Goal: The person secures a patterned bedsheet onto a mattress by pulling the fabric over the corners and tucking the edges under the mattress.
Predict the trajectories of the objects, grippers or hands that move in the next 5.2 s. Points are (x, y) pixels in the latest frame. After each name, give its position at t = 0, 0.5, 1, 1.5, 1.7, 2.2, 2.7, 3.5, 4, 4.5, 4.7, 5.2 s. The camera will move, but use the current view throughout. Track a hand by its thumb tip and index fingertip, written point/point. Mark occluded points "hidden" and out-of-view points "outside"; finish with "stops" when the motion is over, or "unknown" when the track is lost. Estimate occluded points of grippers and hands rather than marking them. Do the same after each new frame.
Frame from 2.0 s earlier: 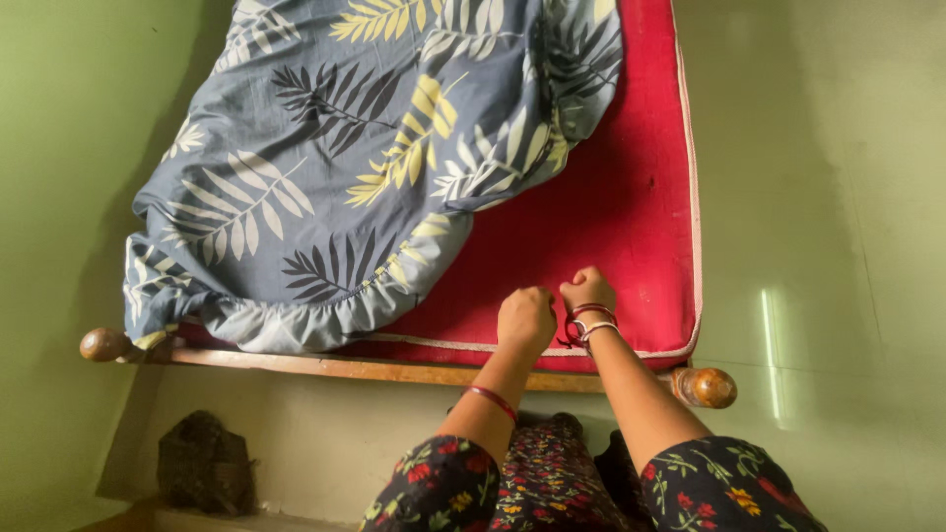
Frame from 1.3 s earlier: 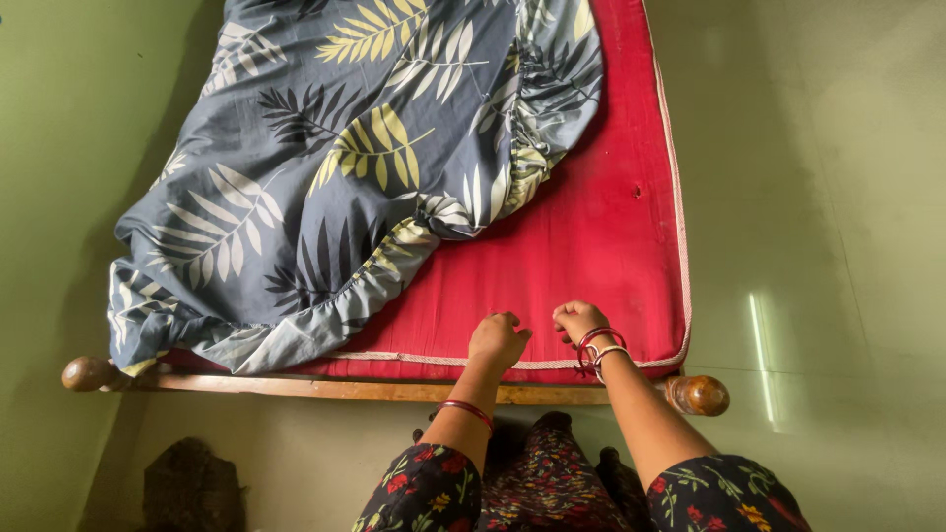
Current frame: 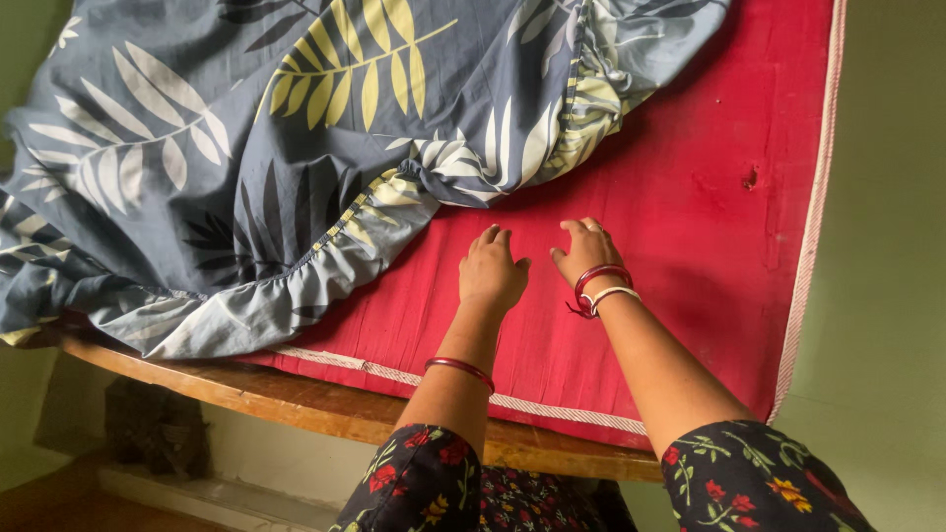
blue leaf-patterned bedsheet: (318, 133) (318, 133) (379, 179) (387, 192) (390, 199) (399, 200) (395, 205) (436, 239) (505, 255) (532, 252) (515, 243) (510, 217)
left hand: (527, 264)/(506, 229) (539, 302)/(498, 230) (535, 303)/(512, 245) (526, 272)/(517, 266) (527, 284)/(513, 266) (534, 290)/(521, 268) (520, 259)/(510, 246) (565, 275)/(568, 260) (633, 297)/(620, 298) (678, 376)/(666, 334) (666, 367)/(658, 346) (659, 355)/(653, 343)
right hand: (553, 251)/(565, 224) (529, 204)/(526, 173) (524, 209)/(532, 200) (549, 243)/(552, 234) (566, 231)/(576, 214) (570, 207)/(562, 196) (550, 231)/(548, 207) (579, 305)/(598, 280) (648, 286)/(649, 288) (662, 318)/(689, 320) (659, 321)/(691, 325) (659, 319)/(683, 324)

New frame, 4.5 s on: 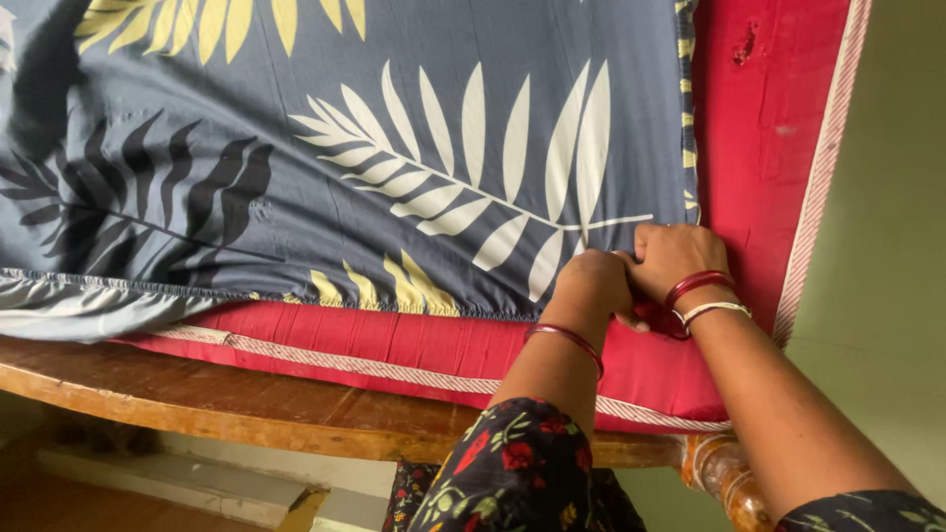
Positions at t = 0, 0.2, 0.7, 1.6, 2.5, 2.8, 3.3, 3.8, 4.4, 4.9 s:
blue leaf-patterned bedsheet: (340, 155) (335, 152) (339, 127) (407, 168) (400, 179) (427, 196) (542, 189) (560, 198) (637, 293) (585, 269)
left hand: (633, 334)/(622, 280) (623, 322)/(617, 296) (619, 307)/(614, 292) (608, 297)/(587, 292) (612, 285)/(593, 279) (632, 282)/(600, 283) (711, 311)/(702, 316) (733, 342)/(719, 343) (793, 433)/(752, 424) (699, 418)/(657, 416)
right hand: (614, 260)/(650, 260) (611, 263)/(652, 267) (611, 260)/(642, 266) (611, 253)/(630, 257) (629, 262)/(642, 243) (689, 265)/(701, 222) (795, 280)/(804, 260) (820, 318)/(822, 299) (859, 402)/(871, 378) (793, 402)/(777, 392)

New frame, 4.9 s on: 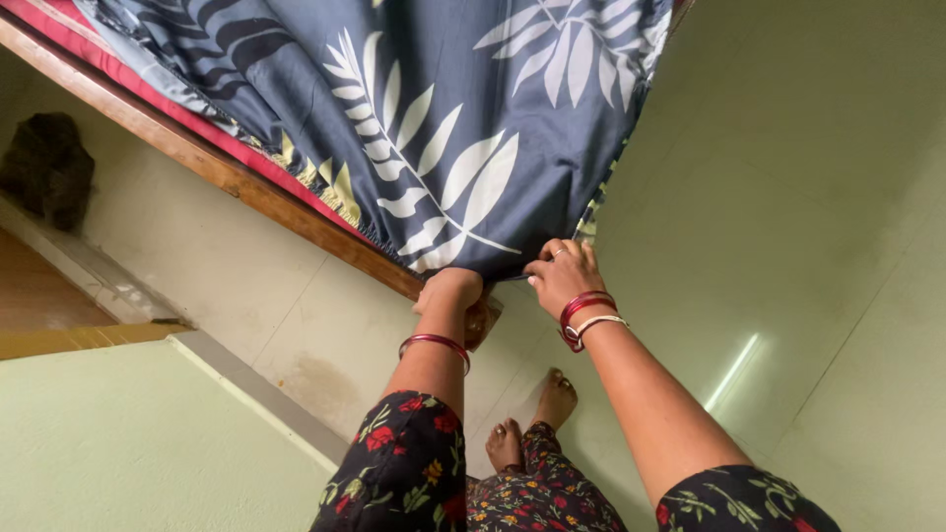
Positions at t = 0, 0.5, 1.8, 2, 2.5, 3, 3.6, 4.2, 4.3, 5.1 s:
blue leaf-patterned bedsheet: (421, 103) (411, 130) (418, 141) (418, 147) (434, 157) (439, 155) (440, 154) (441, 152) (441, 153) (432, 128)
left hand: (474, 283)/(452, 284) (453, 265)/(438, 279) (439, 243)/(409, 262) (433, 263)/(419, 275) (467, 268)/(396, 266) (461, 233)/(419, 265) (467, 231)/(396, 253) (475, 223)/(398, 255) (476, 228)/(398, 258) (472, 228)/(401, 240)
right hand: (531, 278)/(528, 273) (512, 289)/(518, 280) (481, 292)/(474, 286) (492, 282)/(494, 273) (522, 272)/(529, 266) (531, 246)/(513, 266) (495, 209)/(480, 228) (502, 215)/(503, 244) (507, 220)/(532, 251) (480, 234)/(481, 213)

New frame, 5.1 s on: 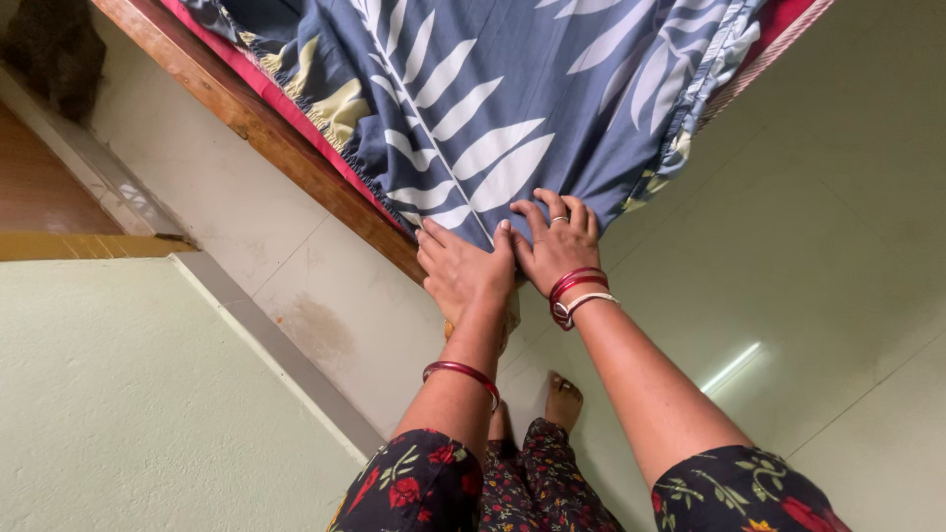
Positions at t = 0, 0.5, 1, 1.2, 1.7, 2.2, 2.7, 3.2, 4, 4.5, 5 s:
blue leaf-patterned bedsheet: (480, 96) (478, 76) (472, 50) (463, 51) (489, 93) (476, 117) (477, 127) (491, 108) (495, 107) (479, 108) (472, 122)
left hand: (505, 224)/(422, 222) (504, 228)/(417, 225) (469, 228)/(403, 225) (460, 233)/(408, 225) (433, 262)/(406, 269) (348, 282)/(353, 281) (310, 295)/(316, 293) (422, 242)/(432, 269) (371, 198)/(413, 181) (361, 223)/(386, 244) (372, 244)/(365, 280)
right hand: (512, 231)/(517, 207) (513, 228)/(521, 198) (653, 141)/(678, 136) (650, 151)/(663, 163) (699, 165)/(672, 170) (658, 229)/(648, 217) (568, 283)/(568, 285) (585, 267)/(581, 265) (569, 284)/(564, 283) (503, 285)/(502, 288) (491, 276)/(512, 269)

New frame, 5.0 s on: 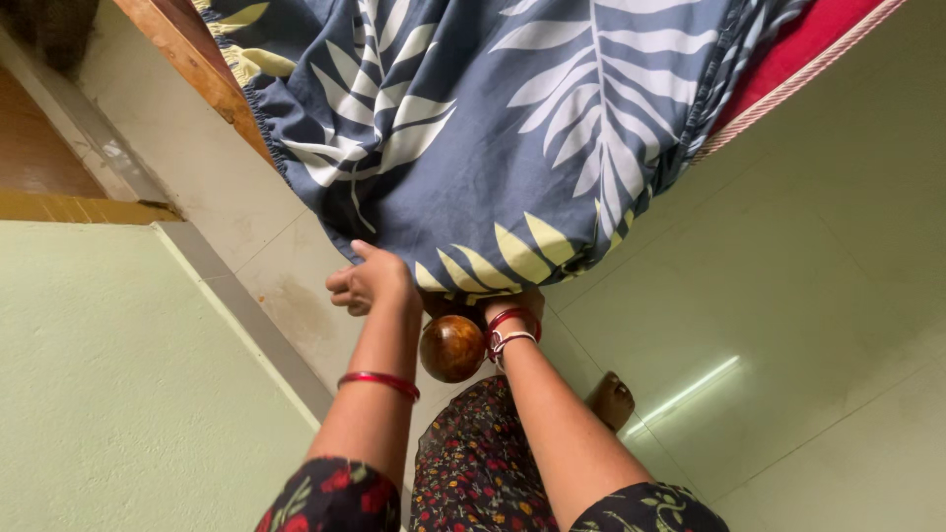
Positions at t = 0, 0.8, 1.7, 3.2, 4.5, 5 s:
blue leaf-patterned bedsheet: (473, 126) (477, 128) (471, 129) (498, 125) (504, 78) (554, 94)
left hand: (358, 242)/(348, 276) (389, 257)/(421, 251) (368, 247)/(382, 250) (590, 235)/(588, 227) (654, 230)/(603, 166) (742, 90)/(705, 77)
right hand: (477, 283)/(500, 277) (546, 260)/(537, 246) (564, 228)/(536, 221) (717, 173)/(715, 167) (716, 127)/(735, 137) (805, 165)/(806, 180)

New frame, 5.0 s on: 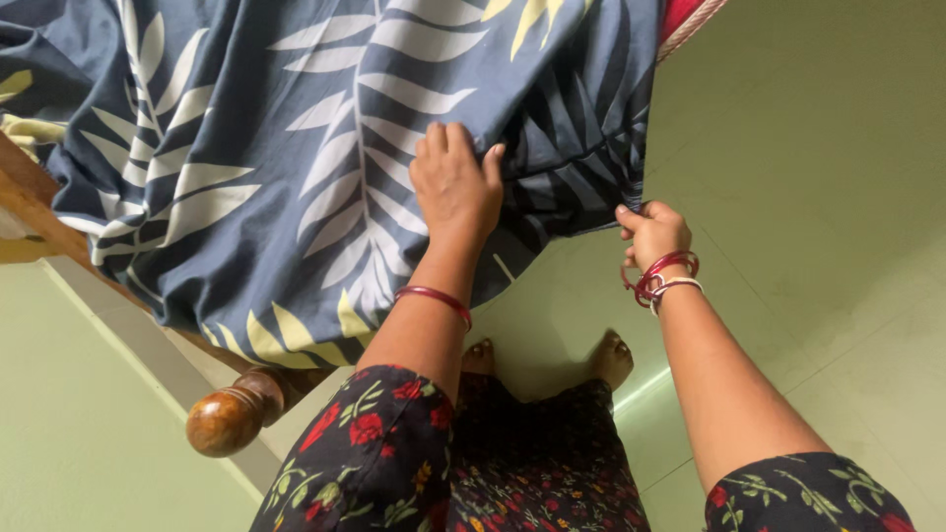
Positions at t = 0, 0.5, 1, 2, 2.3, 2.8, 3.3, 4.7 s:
blue leaf-patterned bedsheet: (325, 155) (348, 155) (352, 130) (385, 66) (389, 50) (413, 11) (505, 7) outside
left hand: (502, 150)/(466, 136) (559, 113)/(521, 87) (536, 88)/(470, 66) (559, 96)/(497, 65) (558, 102)/(497, 68) outside (830, 34)/(803, 19) outside
right hand: (614, 207)/(620, 221) (576, 117)/(607, 117) (586, 111)/(583, 81) outside outside outside outside outside

